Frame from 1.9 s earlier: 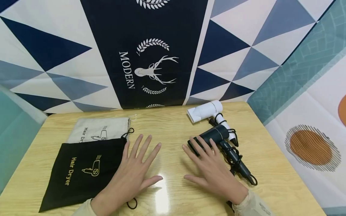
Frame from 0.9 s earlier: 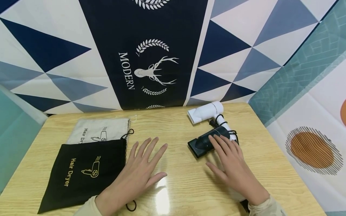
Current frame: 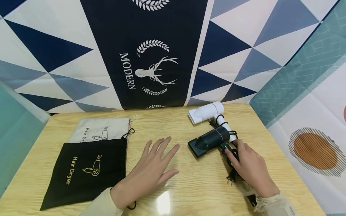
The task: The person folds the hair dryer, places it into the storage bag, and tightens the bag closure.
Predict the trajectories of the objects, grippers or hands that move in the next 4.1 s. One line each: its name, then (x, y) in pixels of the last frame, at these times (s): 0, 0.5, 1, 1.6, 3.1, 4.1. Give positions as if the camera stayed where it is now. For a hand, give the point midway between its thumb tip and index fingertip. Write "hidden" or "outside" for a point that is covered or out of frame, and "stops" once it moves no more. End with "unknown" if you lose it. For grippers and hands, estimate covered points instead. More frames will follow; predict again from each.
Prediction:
dark teal folding hair dryer: (219, 139) (220, 140) (219, 140) (220, 140) (214, 136) (206, 134)
left hand: (185, 157) (198, 153) (204, 147) (211, 142) (205, 139) (198, 139)
right hand: (236, 146) (233, 151) (233, 153) (231, 150) (227, 146) (221, 144)

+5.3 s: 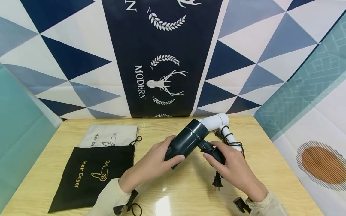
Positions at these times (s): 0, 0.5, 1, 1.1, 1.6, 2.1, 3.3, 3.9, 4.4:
dark teal folding hair dryer: (196, 138) (185, 134) (171, 151) (170, 149) (169, 148) stops
left hand: (187, 145) (176, 143) (172, 142) (172, 141) (169, 140) stops
right hand: (212, 149) (201, 145) (189, 158) (189, 158) (191, 152) (191, 154) (195, 152) stops

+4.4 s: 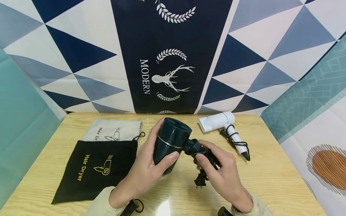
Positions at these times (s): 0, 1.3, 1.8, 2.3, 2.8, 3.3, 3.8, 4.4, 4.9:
dark teal folding hair dryer: (175, 144) (183, 152) (177, 170) (177, 168) (177, 169) (178, 168) (180, 170) (183, 173) (181, 167)
left hand: (177, 136) (182, 136) (182, 146) (181, 144) (181, 143) (181, 142) (182, 144) (184, 148) (182, 143)
right hand: (203, 149) (208, 151) (203, 161) (202, 159) (202, 158) (202, 157) (203, 157) (207, 159) (203, 154)

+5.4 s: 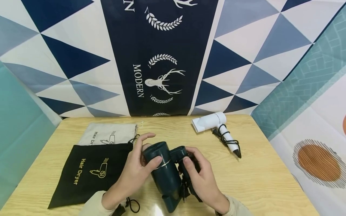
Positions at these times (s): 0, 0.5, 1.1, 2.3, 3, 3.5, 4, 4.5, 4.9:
dark teal folding hair dryer: (170, 172) (164, 183) (154, 169) (162, 166) (167, 166) (168, 167) (168, 168) (168, 170) (167, 171)
left hand: (163, 146) (161, 164) (143, 148) (152, 150) (153, 150) (145, 155) (144, 159) (141, 161) (136, 163)
right hand: (187, 154) (179, 160) (185, 155) (185, 156) (190, 156) (191, 156) (190, 156) (188, 158) (187, 159)

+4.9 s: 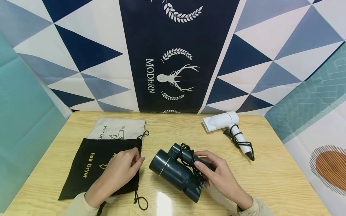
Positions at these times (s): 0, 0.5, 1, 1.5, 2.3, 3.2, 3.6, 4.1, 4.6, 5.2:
dark teal folding hair dryer: (178, 171) (179, 171) (178, 172) (178, 172) (176, 174) (176, 173) (173, 169) (164, 167) (154, 168) (150, 167)
left hand: (146, 161) (143, 163) (141, 169) (135, 163) (127, 156) (125, 154) (125, 154) (126, 155) stops
right hand: (200, 159) (200, 159) (199, 159) (198, 159) (196, 161) (196, 160) (194, 157) (185, 155) (174, 154) (167, 154)

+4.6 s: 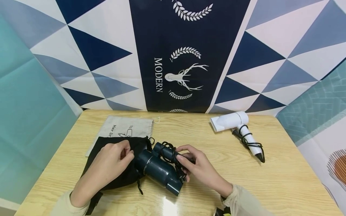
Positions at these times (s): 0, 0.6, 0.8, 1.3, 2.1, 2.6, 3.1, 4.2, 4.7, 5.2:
dark teal folding hair dryer: (162, 167) (158, 167) (154, 168) (149, 170) (144, 172) (145, 176) (148, 166) hidden hidden hidden
black drawstring storage bag: (114, 165) (111, 166) (110, 166) (109, 166) (108, 167) (112, 165) (114, 165) (114, 169) (115, 170) (117, 171)
left hand: (135, 154) (136, 155) (137, 156) (138, 157) (140, 159) (144, 164) (147, 166) (149, 167) (151, 170) (155, 174)
right hand: (182, 154) (175, 154) (171, 155) (162, 159) (150, 157) (149, 155) (149, 157) (141, 160) unknown

